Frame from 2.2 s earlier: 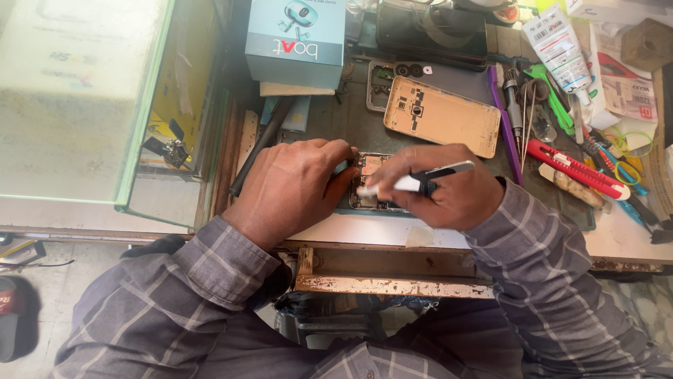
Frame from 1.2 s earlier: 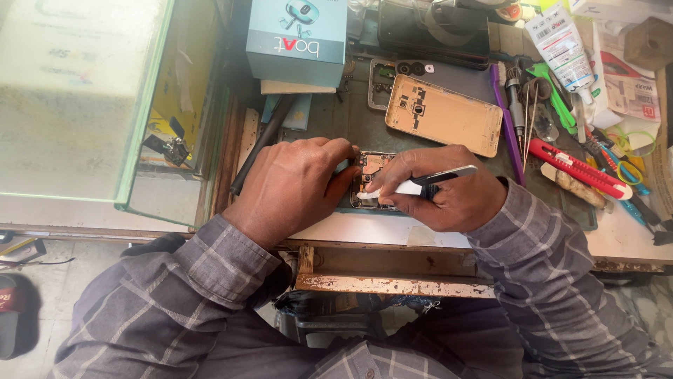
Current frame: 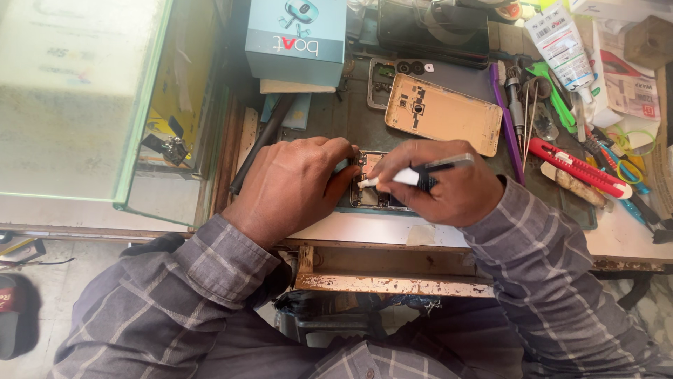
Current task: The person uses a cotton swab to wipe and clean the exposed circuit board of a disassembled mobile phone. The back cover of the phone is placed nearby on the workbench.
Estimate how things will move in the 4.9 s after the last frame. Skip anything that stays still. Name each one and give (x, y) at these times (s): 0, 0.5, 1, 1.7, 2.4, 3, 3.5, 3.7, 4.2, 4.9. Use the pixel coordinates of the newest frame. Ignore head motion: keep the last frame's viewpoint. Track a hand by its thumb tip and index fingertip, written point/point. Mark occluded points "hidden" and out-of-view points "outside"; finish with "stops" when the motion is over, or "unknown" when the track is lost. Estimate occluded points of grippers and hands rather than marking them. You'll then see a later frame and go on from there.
black and silver tweezers with cotton swab tip: (415, 173) (415, 183) (412, 187) (412, 185) (407, 186) (410, 179) (410, 173) (415, 166) (419, 161) (436, 141)
left hand: (354, 171)/(346, 160) (353, 170)/(346, 158) (357, 168)/(352, 155) (358, 167)/(351, 152) (355, 169)/(349, 153) (356, 169)/(350, 156) (355, 168)/(350, 157) (356, 168)/(349, 158) (358, 172)/(351, 161) (369, 171)/(361, 156)
right hand: (387, 189)/(387, 179) (384, 202)/(381, 191) (386, 205)/(380, 191) (390, 198)/(390, 188) (388, 202)/(384, 190) (383, 197)/(383, 186) (383, 192)/(382, 179) (387, 181)/(389, 169) (392, 171)/(393, 157) (405, 139)/(405, 138)

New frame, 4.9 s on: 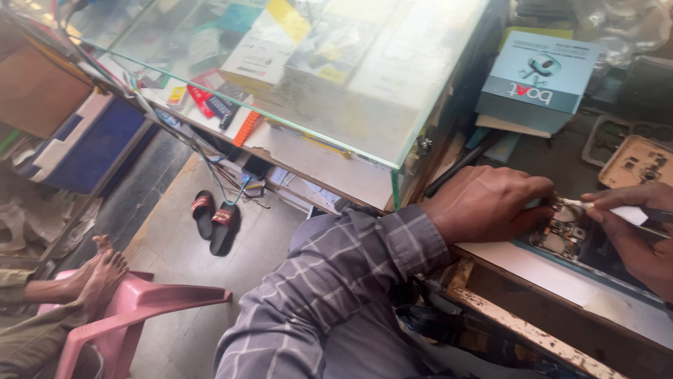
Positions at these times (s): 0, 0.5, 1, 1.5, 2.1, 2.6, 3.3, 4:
black and silver tweezers with cotton swab tip: (637, 216) (618, 218) (606, 223) (606, 223) (604, 229) (607, 223) stops
left hand: (547, 216)/(541, 201) (540, 217)/(536, 198) stops
right hand: (595, 204)/(595, 203) (576, 220)/(582, 206) (567, 226)/(573, 213) (569, 225)/(573, 212) (563, 233)/(568, 218) (571, 225)/(579, 212) stops

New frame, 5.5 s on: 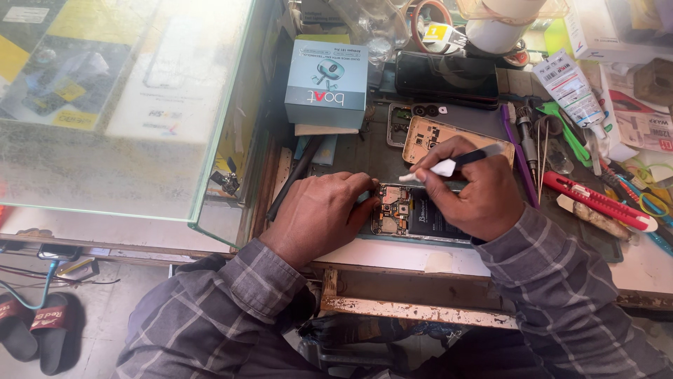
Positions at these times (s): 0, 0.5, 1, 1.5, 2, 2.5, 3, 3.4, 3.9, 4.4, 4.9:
black and silver tweezers with cotton swab tip: (452, 164) (443, 172) (441, 169) (441, 176) (438, 164) (435, 173) (429, 178) (431, 175) (428, 186) stops
right hand: (422, 174)/(427, 167) (415, 183)/(423, 172) (413, 182)/(421, 171) (410, 191)/(419, 181) (411, 182)/(424, 168) (408, 189)/(420, 179) (402, 199)/(414, 184) (403, 193)/(416, 183) (401, 201)/(406, 191) stops

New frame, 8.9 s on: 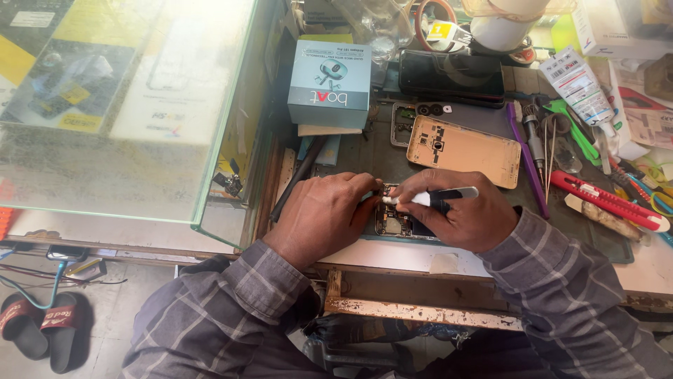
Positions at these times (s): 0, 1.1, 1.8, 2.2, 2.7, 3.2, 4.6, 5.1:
black and silver tweezers with cotton swab tip: (429, 197) (448, 187) (476, 160) (460, 173) (449, 173) (449, 176) (445, 177) (439, 185)
left hand: (377, 200)/(374, 190) outside (395, 192)/(387, 180) (384, 204)/(374, 196) (381, 233)/(382, 211) (377, 231)/(378, 210) (379, 231)/(372, 215) (378, 233)/(371, 216)
right hand: (403, 211)/(404, 197) (417, 195)/(419, 183) (434, 170)/(444, 161) (428, 184)/(431, 173) (423, 184)/(427, 176) (422, 187)/(428, 180) (421, 187)/(424, 180) (416, 197)/(417, 188)

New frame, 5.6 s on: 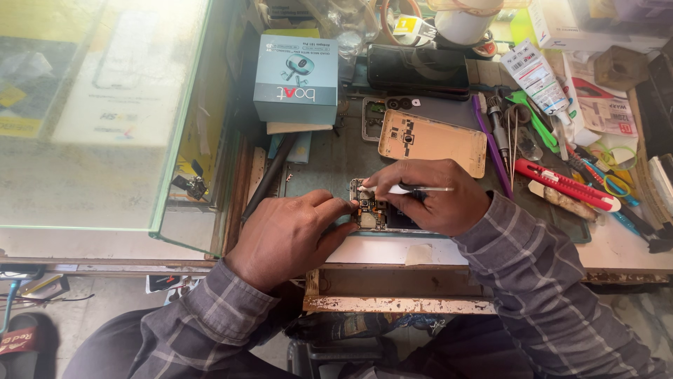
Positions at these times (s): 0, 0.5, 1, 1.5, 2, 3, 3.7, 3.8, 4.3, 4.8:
black and silver tweezers with cotton swab tip: (407, 189) (411, 197) (412, 195) (409, 195) (409, 196) (411, 209) (410, 202) stops
right hand: (382, 197)/(382, 190) (389, 205)/(378, 201) (393, 209)/(385, 204) (392, 205)/(381, 201) (390, 207)/(380, 201) (390, 225)/(381, 218) (382, 222)/(376, 206) stops

